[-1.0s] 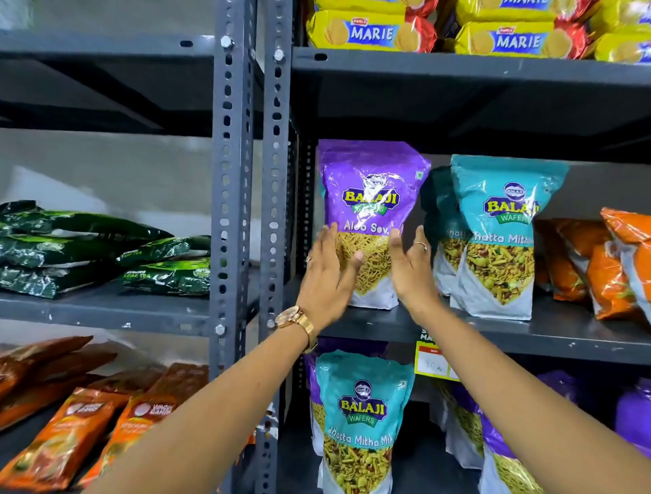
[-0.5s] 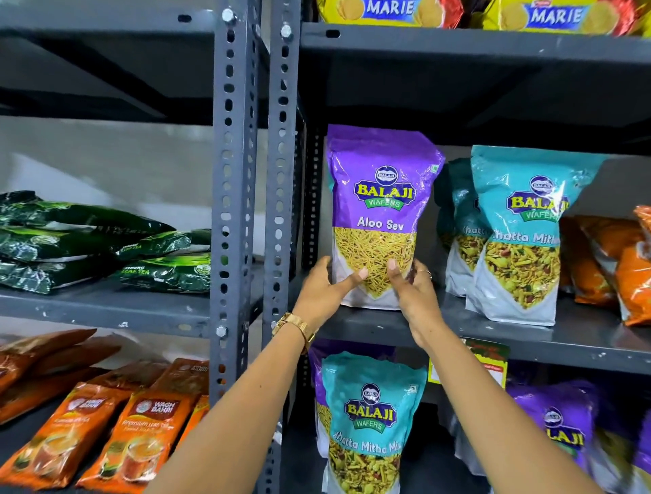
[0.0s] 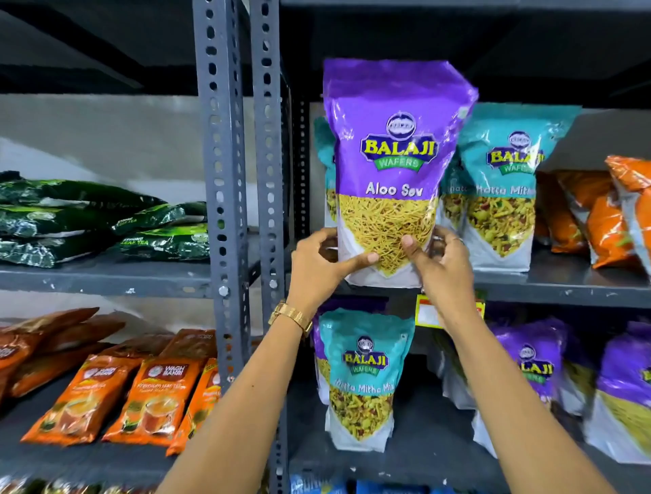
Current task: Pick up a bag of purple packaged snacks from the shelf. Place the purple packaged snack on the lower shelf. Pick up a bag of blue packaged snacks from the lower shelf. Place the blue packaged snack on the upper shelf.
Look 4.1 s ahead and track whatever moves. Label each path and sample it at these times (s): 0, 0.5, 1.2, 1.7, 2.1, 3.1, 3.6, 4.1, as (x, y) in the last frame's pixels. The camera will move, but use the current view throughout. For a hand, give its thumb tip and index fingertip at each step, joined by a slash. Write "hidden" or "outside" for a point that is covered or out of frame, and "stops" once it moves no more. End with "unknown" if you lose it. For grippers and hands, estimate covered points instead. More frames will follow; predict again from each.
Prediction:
purple Balaji Aloo Sev bag: (391, 175) (508, 312) (475, 397) (454, 386) (453, 392) stops
teal Balaji Khatta Mitha Mix bag: (363, 377) (363, 377) (363, 377) (363, 377) (363, 377) (369, 397) (388, 172) (368, 181)
left hand: (377, 258)/(354, 240) (444, 421)/(429, 367) (446, 456)/(430, 416) (435, 441)/(418, 409) (366, 404)/(335, 392) (357, 475)/(332, 427) (372, 241)/(343, 214) (363, 219)/(339, 207)
right hand: (399, 236)/(411, 233) (483, 418)/(518, 374) (464, 447)/(489, 427) (453, 423)/(485, 413) (382, 413)/(396, 409) (379, 484)/(396, 435) (385, 241)/(402, 230) (370, 218)/(383, 218)

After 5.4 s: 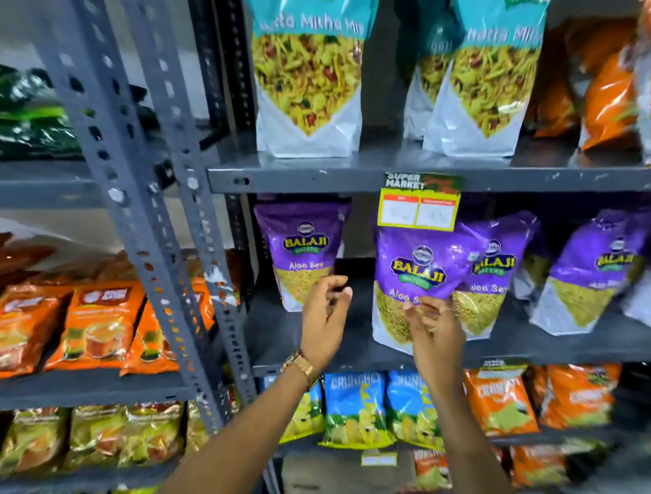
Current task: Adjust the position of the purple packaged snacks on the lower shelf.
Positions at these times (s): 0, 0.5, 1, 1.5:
purple Balaji Aloo Sev bag: (417, 285) (417, 288) (355, 288) (315, 288)
left hand: (350, 289)/(348, 281) (395, 292)/(388, 297) (348, 312)/(332, 295) (312, 312)/(285, 297)
right hand: (408, 304)/(414, 300) (407, 316)/(428, 317) (354, 321)/(372, 314) (315, 319)/(335, 311)

